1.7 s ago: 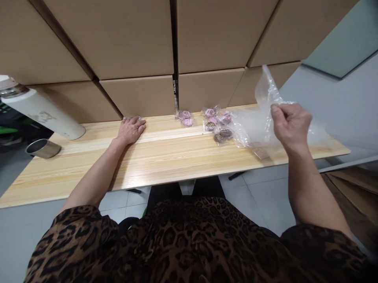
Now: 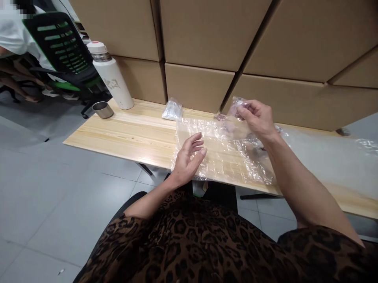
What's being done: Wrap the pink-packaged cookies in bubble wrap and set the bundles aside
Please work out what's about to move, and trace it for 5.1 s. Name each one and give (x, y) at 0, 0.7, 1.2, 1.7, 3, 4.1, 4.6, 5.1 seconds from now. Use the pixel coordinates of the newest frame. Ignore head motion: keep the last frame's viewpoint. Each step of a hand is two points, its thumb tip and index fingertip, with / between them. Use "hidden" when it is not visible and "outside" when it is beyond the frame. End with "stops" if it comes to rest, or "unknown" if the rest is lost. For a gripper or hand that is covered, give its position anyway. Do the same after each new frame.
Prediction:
pink-packaged cookie: (237, 109) (211, 140) (211, 142) (215, 145) (219, 133) (207, 131) (209, 130) (211, 130)
pink-packaged cookie: (221, 119) (219, 118) (220, 119) (217, 140) (221, 129) (208, 130) hidden hidden
left hand: (205, 149)/(202, 133) (210, 140)/(211, 140) (211, 140)/(210, 140) (212, 142)/(211, 140) (195, 134)/(188, 122) (195, 127)/(187, 125) (206, 127)/(202, 126) (215, 129)/(216, 126)
right hand: (235, 108)/(234, 109) (216, 118)/(220, 118) (221, 125)/(220, 122) (216, 136)/(218, 131) (215, 130)/(222, 134) (203, 128)/(208, 130) (206, 131)/(209, 130) (206, 131)/(211, 128)

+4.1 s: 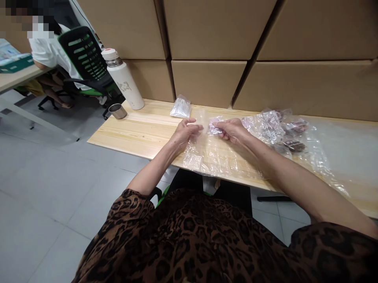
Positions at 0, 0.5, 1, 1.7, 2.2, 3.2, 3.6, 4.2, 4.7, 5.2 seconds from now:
clear bubble wrap sheet: (233, 149) (236, 148) (235, 148) (234, 138) (236, 136) (234, 138) (243, 133) (247, 148) (234, 137) (239, 135)
pink-packaged cookie: (217, 127) (220, 126) (222, 126) (215, 122) (210, 122) (212, 121) (228, 123) hidden hidden hidden
left hand: (203, 123)/(195, 122) (216, 123)/(211, 123) (225, 125)/(226, 122) (222, 121)/(217, 119) (217, 120)/(212, 117) (221, 124)/(215, 119) (224, 132)/(226, 117) (229, 133)/(231, 125) (219, 128)/(215, 126) (210, 120)/(220, 122)
right hand: (212, 124)/(218, 126) (215, 127)/(219, 126) (215, 127)/(220, 124) (224, 126)/(235, 112) (259, 151)/(257, 133) (209, 129)/(212, 116) unknown

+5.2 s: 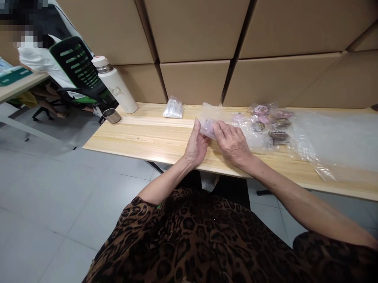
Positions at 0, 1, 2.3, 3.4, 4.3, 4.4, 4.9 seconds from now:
clear bubble wrap sheet: (227, 130) (214, 122) (218, 144) (187, 116) (186, 110) stops
clear bubble wrap sheet: hidden hidden hidden hidden outside outside (365, 145)
left hand: (200, 118)/(210, 119) (201, 107)/(201, 99) (227, 130)/(233, 135) (191, 106)/(191, 106) (190, 102)/(188, 103) (191, 102)/(188, 103) (188, 102)/(186, 99)
right hand: (218, 136)/(210, 121) (228, 141)/(232, 141) (224, 153)/(224, 158) (198, 117)/(191, 112) (296, 139)/(302, 134) (294, 139)/(299, 137) (321, 139)/(316, 147)

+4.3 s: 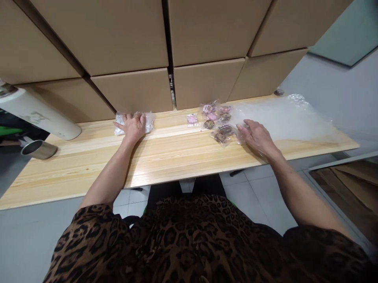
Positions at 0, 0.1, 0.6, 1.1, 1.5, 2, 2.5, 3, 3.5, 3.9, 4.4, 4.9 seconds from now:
clear bubble wrap sheet: (283, 122) (283, 122) (276, 124) (280, 112) (216, 133) (187, 158) (183, 152) stops
pink-packaged cookie: (192, 119) (192, 119) (192, 119) (192, 119) (192, 119) (192, 119) (192, 119) (195, 120) (196, 109) (181, 146) (182, 146) (188, 148)
pink-packaged cookie: (207, 109) (207, 109) (207, 109) (207, 109) (207, 109) (207, 109) hidden hidden hidden hidden (207, 111) (199, 133)
left hand: (144, 114)/(143, 115) (144, 114)/(143, 115) (142, 115)/(140, 111) (142, 112)/(137, 102) (190, 145)/(180, 127) (148, 159)/(143, 143) (140, 155)/(140, 144) (194, 164)/(194, 154) (187, 159)/(183, 146) (185, 149)/(187, 147) (186, 150)/(187, 147) (189, 158)/(189, 143)
right hand: (239, 129)/(242, 123) (237, 129)/(241, 126) (253, 126)/(252, 132) (296, 120)/(285, 127) (188, 157)/(184, 159) (210, 174)/(205, 169) (191, 122)/(190, 120) (191, 125)/(191, 115) (191, 105)/(201, 106) (191, 115)/(193, 112) (200, 114)/(200, 110) (199, 140)/(199, 129)

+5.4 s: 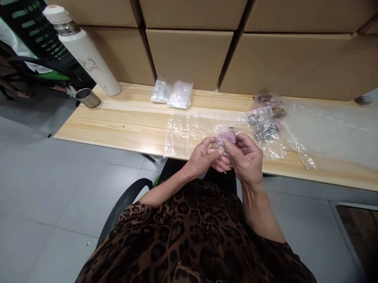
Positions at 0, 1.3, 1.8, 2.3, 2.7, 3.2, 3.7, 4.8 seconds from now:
clear bubble wrap sheet: (219, 135) (218, 134) (204, 132) (216, 123) (214, 126) (214, 126) (213, 128) (221, 140)
pink-packaged cookie: (225, 141) (229, 151) (230, 152) (227, 149) (225, 145) (237, 133) (240, 129) (204, 124)
pink-packaged cookie: (228, 138) (225, 151) (226, 151) (226, 148) (226, 143) (239, 131) (243, 127) (208, 121)
left hand: (229, 148)/(223, 142) (228, 152)/(217, 159) (229, 154)/(220, 159) (231, 152)/(219, 157) (232, 150)/(222, 150) (218, 151)/(213, 136) (212, 167)/(213, 155) (178, 147)/(176, 150)
right hand: (226, 143)/(228, 133) (298, 144)/(287, 144) (242, 136)/(234, 127) (265, 123)/(259, 118) (227, 147)/(222, 146) (233, 135)/(242, 138) (235, 133)/(238, 131) (200, 122)/(212, 128)

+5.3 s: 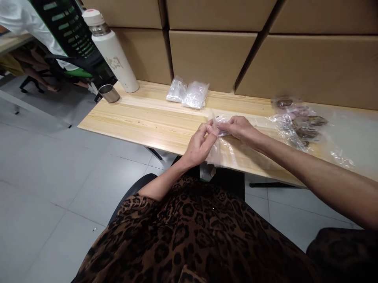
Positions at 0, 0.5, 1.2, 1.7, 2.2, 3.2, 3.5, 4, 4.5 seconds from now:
clear bubble wrap sheet: (242, 145) (242, 144) (239, 143) (243, 145) (261, 143) (244, 138) (238, 143) (244, 148) (234, 145)
pink-packaged cookie: (221, 126) (227, 127) (220, 126) (228, 124) (255, 124) hidden hidden hidden hidden
pink-packaged cookie: (223, 124) (228, 125) (221, 125) (229, 123) (256, 124) hidden hidden hidden hidden
left hand: (215, 131)/(209, 137) (238, 136)/(232, 136) (212, 123)/(208, 115) (225, 124)/(225, 117) unknown

